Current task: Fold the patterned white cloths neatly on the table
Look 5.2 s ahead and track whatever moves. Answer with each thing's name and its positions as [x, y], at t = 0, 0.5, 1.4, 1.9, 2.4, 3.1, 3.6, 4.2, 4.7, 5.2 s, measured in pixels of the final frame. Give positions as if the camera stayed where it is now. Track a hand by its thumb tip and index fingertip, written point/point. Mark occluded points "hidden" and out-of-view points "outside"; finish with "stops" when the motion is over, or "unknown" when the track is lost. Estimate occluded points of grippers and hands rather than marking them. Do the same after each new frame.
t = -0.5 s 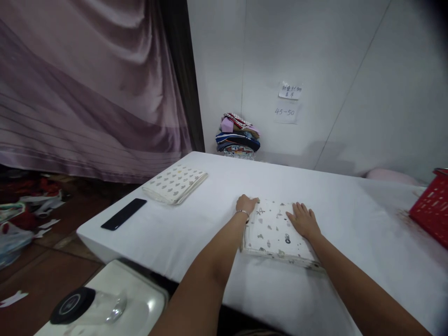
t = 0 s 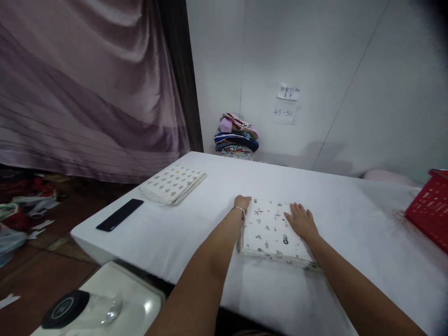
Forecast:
left hand: [252, 199]/[248, 202] [253, 199]/[246, 199] [256, 214]/[258, 209] [244, 247]/[244, 249] stops
right hand: [287, 214]/[291, 205] [287, 214]/[291, 205] [289, 213]/[292, 205] [252, 247]/[251, 247] [251, 244]/[250, 249] [248, 252]/[247, 251] stops

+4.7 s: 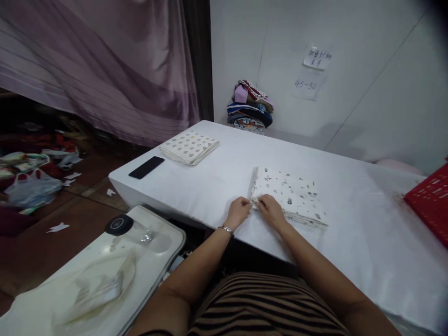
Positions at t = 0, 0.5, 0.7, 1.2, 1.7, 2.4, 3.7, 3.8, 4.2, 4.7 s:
folded white cloth with small mixed prints: [288, 194] [288, 194] [288, 194] [288, 194] [288, 192] [288, 192] [301, 200] [300, 200] [299, 195] [299, 195]
left hand: [252, 204]/[251, 204] [252, 205]/[251, 204] [251, 204]/[250, 202] [253, 200]/[249, 199] [251, 200]/[249, 199] [252, 200]/[249, 199] [280, 219]/[273, 213] [282, 220]/[274, 215] [264, 195]/[260, 195] [259, 181]/[265, 174]
right hand: [258, 202]/[257, 204] [257, 204]/[256, 205] [257, 204]/[255, 205] [256, 207]/[253, 204] [327, 224]/[321, 219] [318, 213]/[326, 223] [337, 208]/[342, 208] [336, 208]/[340, 208] [321, 202]/[320, 196] [276, 220]/[270, 201]

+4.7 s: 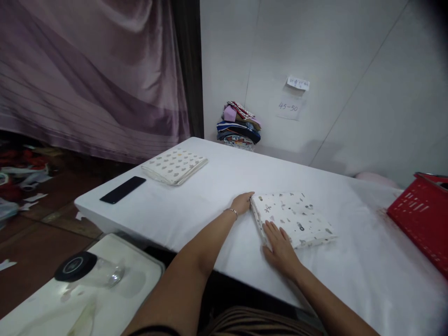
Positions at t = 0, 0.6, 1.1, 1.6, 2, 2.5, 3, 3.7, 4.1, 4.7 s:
left hand: [249, 201]/[255, 193] [248, 199]/[253, 197] [250, 200]/[257, 199] [247, 199]/[255, 197] [249, 201]/[259, 199] [251, 199]/[258, 194] [264, 205]/[261, 196] stops
right hand: [268, 247]/[261, 224] [270, 249]/[261, 226] [269, 250]/[260, 227] [266, 248]/[260, 227] [266, 247]/[260, 227] [265, 248]/[260, 226] [264, 247]/[259, 225] [281, 196]/[287, 189] [289, 197]/[293, 191] [312, 214]/[317, 214]

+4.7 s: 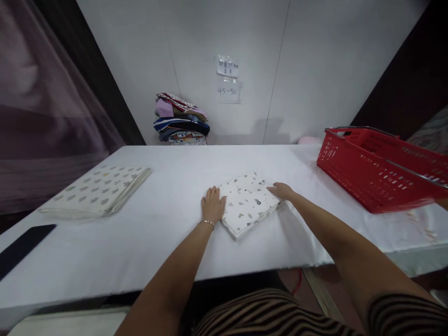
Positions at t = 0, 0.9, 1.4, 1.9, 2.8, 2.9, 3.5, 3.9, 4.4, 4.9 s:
folded white cloth with small mixed prints: [248, 202] [243, 205] [245, 205] [246, 204] [239, 199] [239, 199] [239, 199] [236, 201] stops
left hand: [223, 197]/[219, 188] [230, 213]/[224, 201] [222, 208]/[212, 200] [219, 201]/[208, 199] [209, 191]/[194, 187] [209, 192]/[196, 190] unknown
right hand: [267, 188]/[271, 186] [268, 203]/[266, 194] [271, 194]/[274, 187] unknown

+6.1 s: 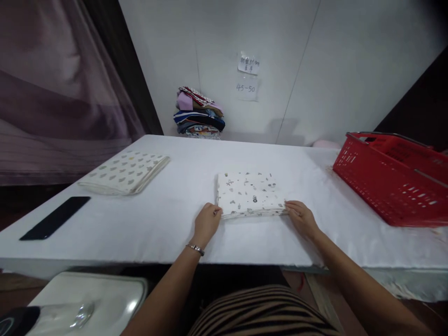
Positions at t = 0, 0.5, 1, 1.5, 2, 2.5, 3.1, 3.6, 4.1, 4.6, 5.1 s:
left hand: [219, 211]/[221, 214] [233, 199]/[230, 190] [232, 201]/[229, 191] [238, 183]/[228, 176] [233, 185]/[225, 176] [232, 185]/[225, 177] [234, 187]/[226, 179] [234, 213]/[235, 209] [232, 214]/[234, 211] [231, 213]/[234, 213] [231, 218]/[234, 216]
right hand: [288, 207]/[283, 206] [262, 198]/[263, 189] [255, 184]/[256, 175] [255, 185]/[258, 176] [244, 181]/[247, 172] [243, 184]/[244, 176] [263, 190]/[263, 182] [266, 211]/[260, 208] [257, 211]/[251, 209] [257, 211]/[252, 210] [272, 211]/[266, 206]

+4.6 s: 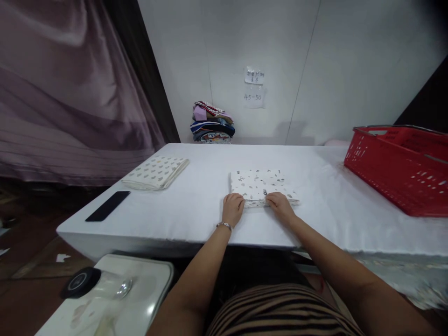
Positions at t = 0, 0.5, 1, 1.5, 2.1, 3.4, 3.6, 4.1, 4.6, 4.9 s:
left hand: [244, 201]/[247, 202] [244, 206]/[246, 204] [244, 204]/[246, 203] [243, 205]/[245, 202] [241, 206]/[245, 202] [231, 205]/[233, 207] [233, 207]/[234, 209] [233, 207]/[234, 210] [231, 197]/[231, 197] [235, 186]/[231, 185]
right hand: [268, 200]/[262, 200] [282, 200]/[276, 197] [300, 200]/[296, 195] [297, 199]/[294, 194] [299, 201]/[295, 198] [242, 203]/[239, 202] [237, 205]/[235, 205] [237, 204]/[235, 206] [238, 206]/[234, 207] [238, 208]/[233, 206]

